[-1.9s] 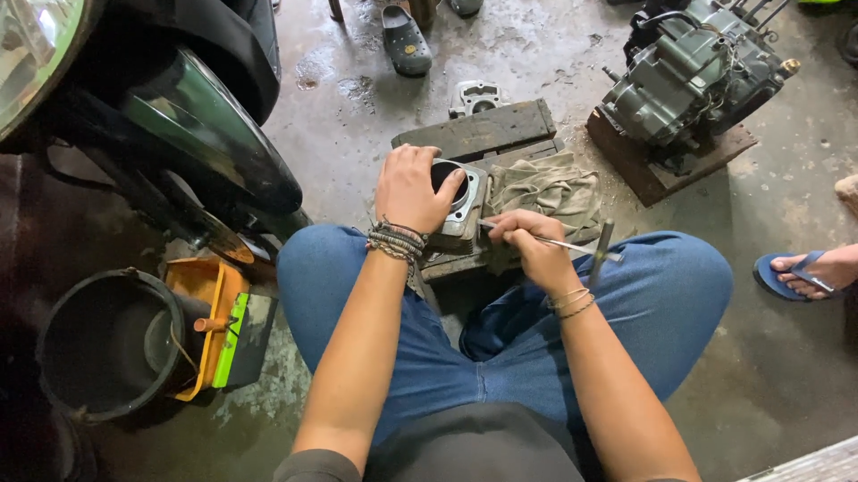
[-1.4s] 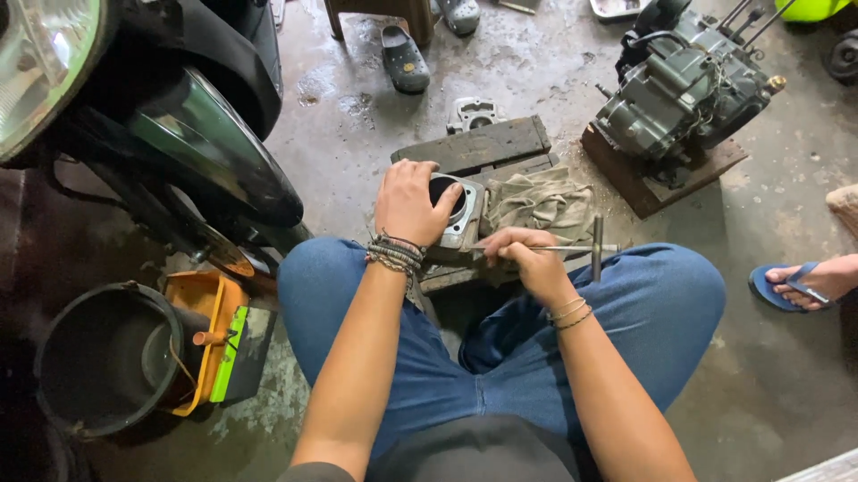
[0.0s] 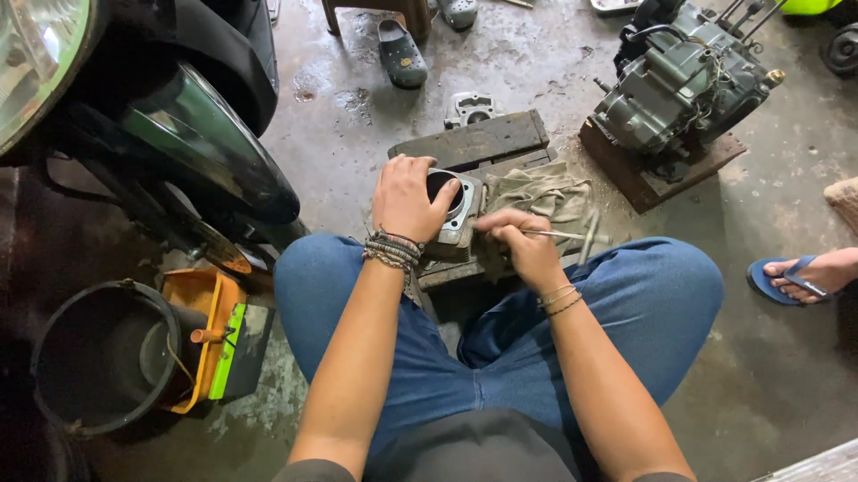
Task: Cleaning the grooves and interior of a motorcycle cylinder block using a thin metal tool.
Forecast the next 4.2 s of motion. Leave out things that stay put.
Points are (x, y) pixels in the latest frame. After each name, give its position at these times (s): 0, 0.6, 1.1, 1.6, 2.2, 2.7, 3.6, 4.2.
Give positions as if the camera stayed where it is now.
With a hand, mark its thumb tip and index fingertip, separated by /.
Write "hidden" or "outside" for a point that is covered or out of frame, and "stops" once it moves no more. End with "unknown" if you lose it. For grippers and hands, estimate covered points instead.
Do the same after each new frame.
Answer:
right hand: (496, 235)/(477, 227) (502, 236)/(486, 233) (499, 245)/(483, 247) (501, 239)/(483, 236) (497, 241)/(480, 240) (493, 242)/(475, 241) (501, 235)/(484, 231) (502, 230)/(487, 228)

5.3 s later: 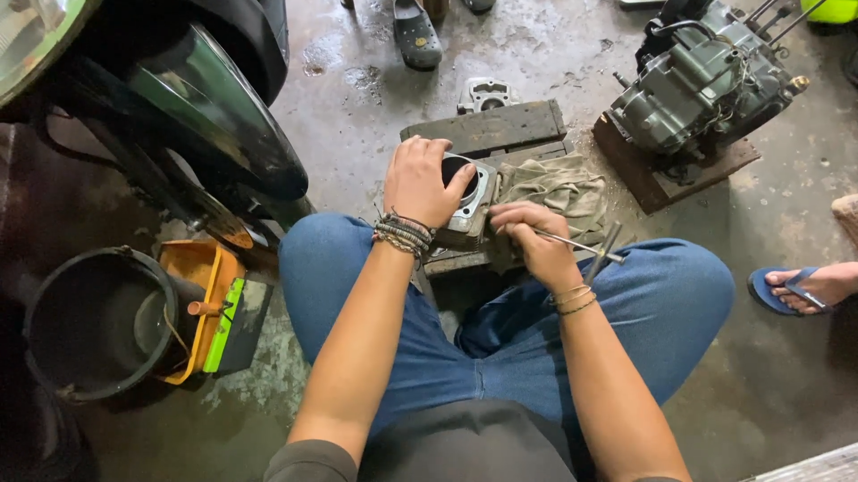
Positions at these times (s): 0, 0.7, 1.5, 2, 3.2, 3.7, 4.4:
right hand: (508, 227)/(492, 225) (513, 228)/(499, 227) (518, 229)/(504, 231) (525, 226)/(511, 215) (521, 230)/(509, 224) stops

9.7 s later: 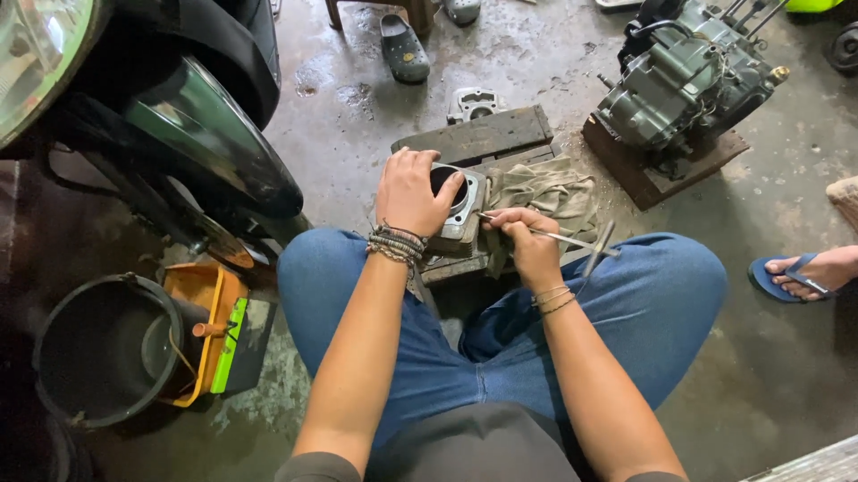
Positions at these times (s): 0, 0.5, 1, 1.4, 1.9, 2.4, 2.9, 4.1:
right hand: (504, 230)/(490, 227) (507, 234)/(494, 237) (507, 236)/(494, 237) (503, 240)/(490, 243) (502, 240)/(489, 244) (502, 237)/(489, 238) (499, 228)/(486, 226) (496, 240)/(483, 243)

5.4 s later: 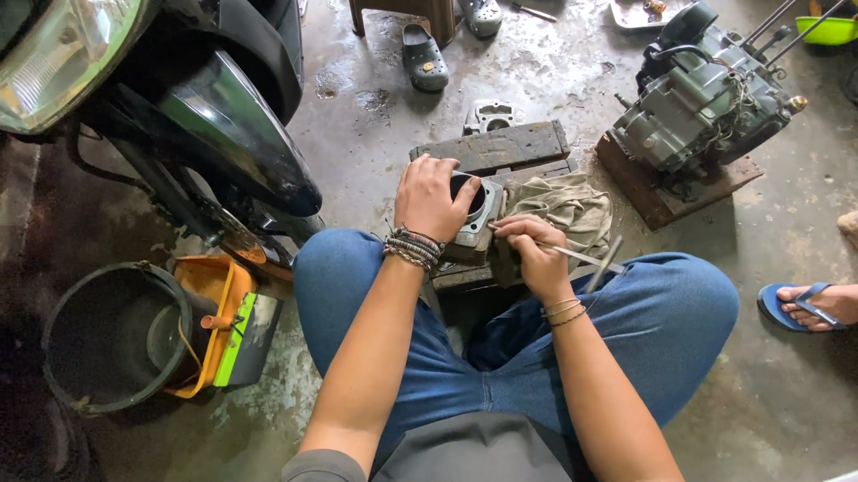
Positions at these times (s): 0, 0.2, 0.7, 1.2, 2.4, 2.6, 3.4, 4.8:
left hand: (476, 183)/(455, 166) (478, 182)/(455, 166) (478, 183)/(455, 167) (478, 183)/(455, 165) (482, 206)/(460, 173) (485, 212)/(459, 173) stops
right hand: (512, 239)/(497, 236) (514, 245)/(498, 245) (516, 241)/(500, 239) (514, 246)/(499, 245) (514, 246)/(500, 246) (513, 249)/(498, 250) (511, 249)/(497, 250) (515, 254)/(501, 256)

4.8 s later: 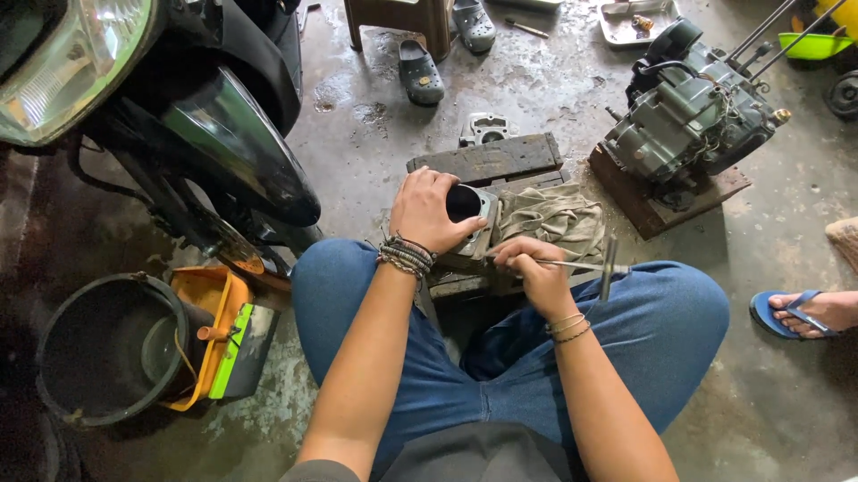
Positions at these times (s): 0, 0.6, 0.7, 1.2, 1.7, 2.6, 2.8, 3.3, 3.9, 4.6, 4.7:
right hand: (510, 263)/(496, 265) (515, 257)/(501, 255) (511, 262)/(496, 263) (514, 259)/(500, 261) (512, 251)/(497, 249) (509, 254)/(496, 253) (508, 255)/(494, 254) (508, 253)/(494, 252) (507, 248)/(491, 244) (511, 248)/(495, 241) (505, 252)/(490, 246)

